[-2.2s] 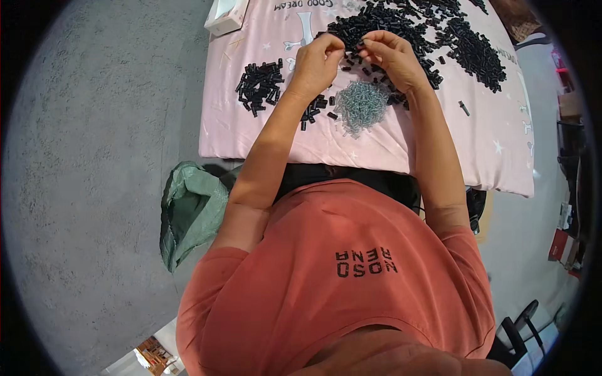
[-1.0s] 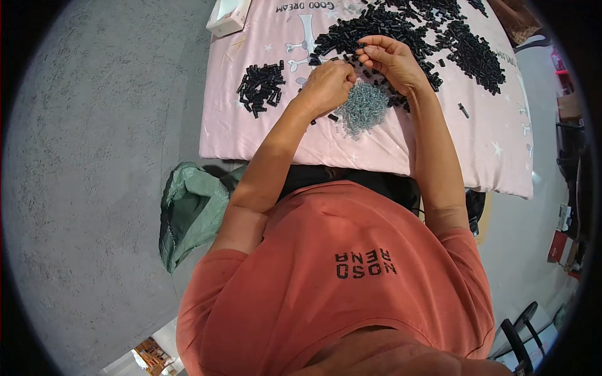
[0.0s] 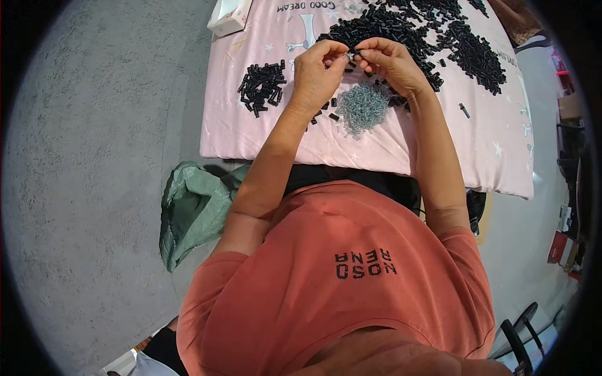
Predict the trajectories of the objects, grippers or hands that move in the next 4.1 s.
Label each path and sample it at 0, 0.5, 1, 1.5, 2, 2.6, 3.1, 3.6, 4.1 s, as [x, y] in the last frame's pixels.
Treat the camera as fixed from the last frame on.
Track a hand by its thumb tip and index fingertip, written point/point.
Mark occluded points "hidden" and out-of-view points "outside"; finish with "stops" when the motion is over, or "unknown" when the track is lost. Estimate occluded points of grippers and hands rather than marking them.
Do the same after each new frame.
left hand: [345, 57]/[344, 51] [345, 75]/[345, 71] [341, 64]/[339, 61] [342, 63]/[342, 61] [342, 67]/[342, 69] [341, 61]/[340, 58] [345, 63]/[343, 60] [345, 56]/[345, 55] [345, 67]/[344, 62]
right hand: [363, 52]/[356, 48] [364, 49]/[358, 46] [352, 62]/[346, 56] [349, 61]/[346, 53] [349, 73]/[341, 59] [358, 52]/[349, 50] [354, 55]/[348, 54] [365, 50]/[357, 47] [369, 45]/[360, 41]

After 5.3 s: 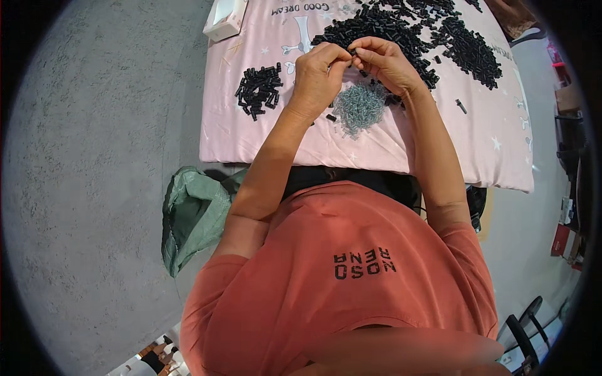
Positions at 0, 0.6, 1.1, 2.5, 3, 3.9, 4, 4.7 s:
small black plastic clip half: hidden hidden hidden hidden [322, 75] [324, 67] [324, 66] [343, 60]
left hand: [342, 60]/[346, 57] [345, 57]/[346, 53] [342, 58]/[343, 55] [358, 73]/[354, 61] [319, 61]/[313, 54] [328, 72]/[320, 64] [328, 72]/[321, 64] [347, 67]/[340, 56]

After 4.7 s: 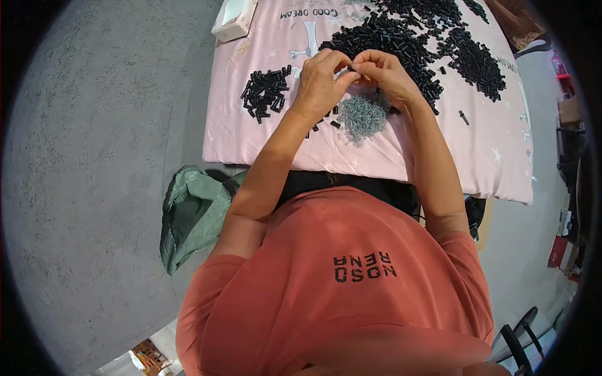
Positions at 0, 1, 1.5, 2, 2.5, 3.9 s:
small black plastic clip half: [351, 68] [362, 53] [358, 58] [355, 62] [350, 71] [354, 62]
left hand: [354, 74]/[347, 63] [321, 83]/[322, 79] [329, 93]/[330, 91] [333, 91]/[333, 89] [337, 79]/[336, 73] [326, 94]/[326, 87]
right hand: [356, 66]/[355, 65] [367, 52]/[362, 50] [363, 56]/[358, 55] [360, 61]/[353, 59] [354, 68]/[349, 68] [361, 60]/[352, 58]

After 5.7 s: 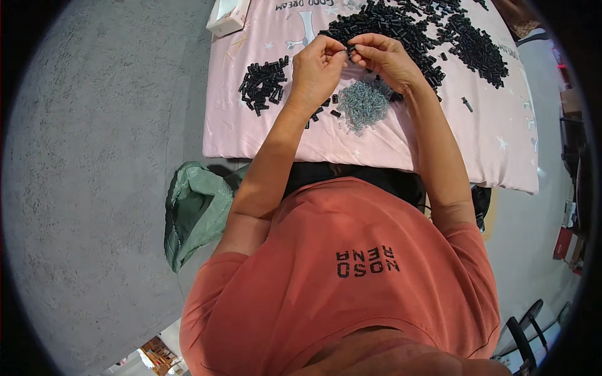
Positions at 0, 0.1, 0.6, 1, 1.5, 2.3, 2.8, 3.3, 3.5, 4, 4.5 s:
small black plastic clip half: [352, 48] [351, 48] [351, 50] [346, 46] [351, 45] [355, 58] [351, 53] [279, 59] hidden hidden hidden
small black plastic clip half: [346, 51] [347, 51] [346, 52] [343, 50] [350, 48] [354, 60] [350, 55] [277, 61] hidden hidden hidden
left hand: [342, 54]/[340, 51] [343, 54]/[342, 52] [342, 56]/[343, 55] [339, 54]/[340, 53] [346, 54]/[344, 51] [358, 67]/[354, 53] [350, 58]/[346, 48] [286, 62]/[276, 57] [288, 57]/[278, 53] [342, 41]/[342, 32] [350, 48]/[349, 45]
right hand: [359, 46]/[350, 43] [357, 47]/[349, 44] [356, 48]/[347, 44] [353, 46]/[344, 41] [356, 45]/[346, 39] [357, 52]/[347, 39] [357, 50]/[345, 35] [377, 31]/[371, 27] [380, 30]/[375, 26] [389, 28]/[383, 25] [383, 31]/[378, 28]

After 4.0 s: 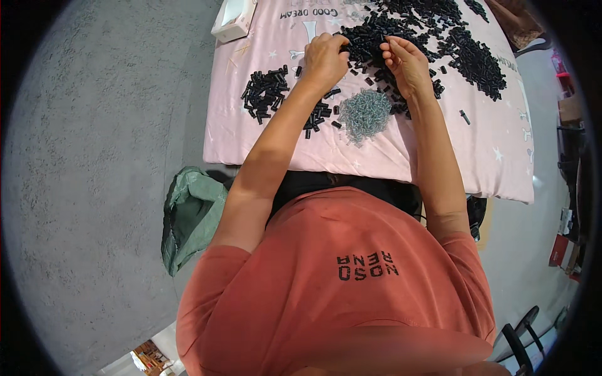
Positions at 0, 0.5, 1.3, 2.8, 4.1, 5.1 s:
left hand: [345, 52]/[345, 43] [353, 59]/[352, 56] [354, 66]/[355, 62] [367, 67]/[368, 67] [350, 74]/[352, 70] [350, 69]/[349, 63]
right hand: [391, 41]/[385, 38] [386, 43]/[381, 40] [400, 41]/[394, 37] [405, 39]/[401, 36] [381, 47]/[377, 47] [363, 63]/[358, 59]

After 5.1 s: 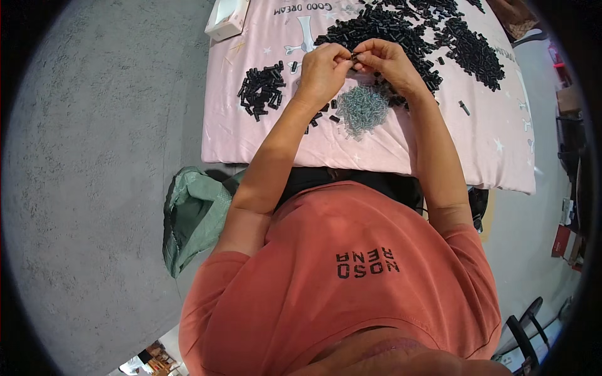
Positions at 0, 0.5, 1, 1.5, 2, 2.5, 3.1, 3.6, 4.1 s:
small black plastic clip half: [355, 56] [355, 52] [357, 52] [364, 42] [368, 39] [364, 41] [363, 42] [364, 41] hidden
left hand: [346, 63]/[344, 56] [345, 72]/[344, 67] [334, 59]/[334, 56] [326, 89]/[324, 84] [337, 77]/[336, 75] stops
right hand: [358, 56]/[353, 52] [361, 52]/[354, 49] [363, 51]/[356, 47] [369, 43]/[363, 37] [374, 39]/[367, 33] [371, 41]/[364, 36] stops

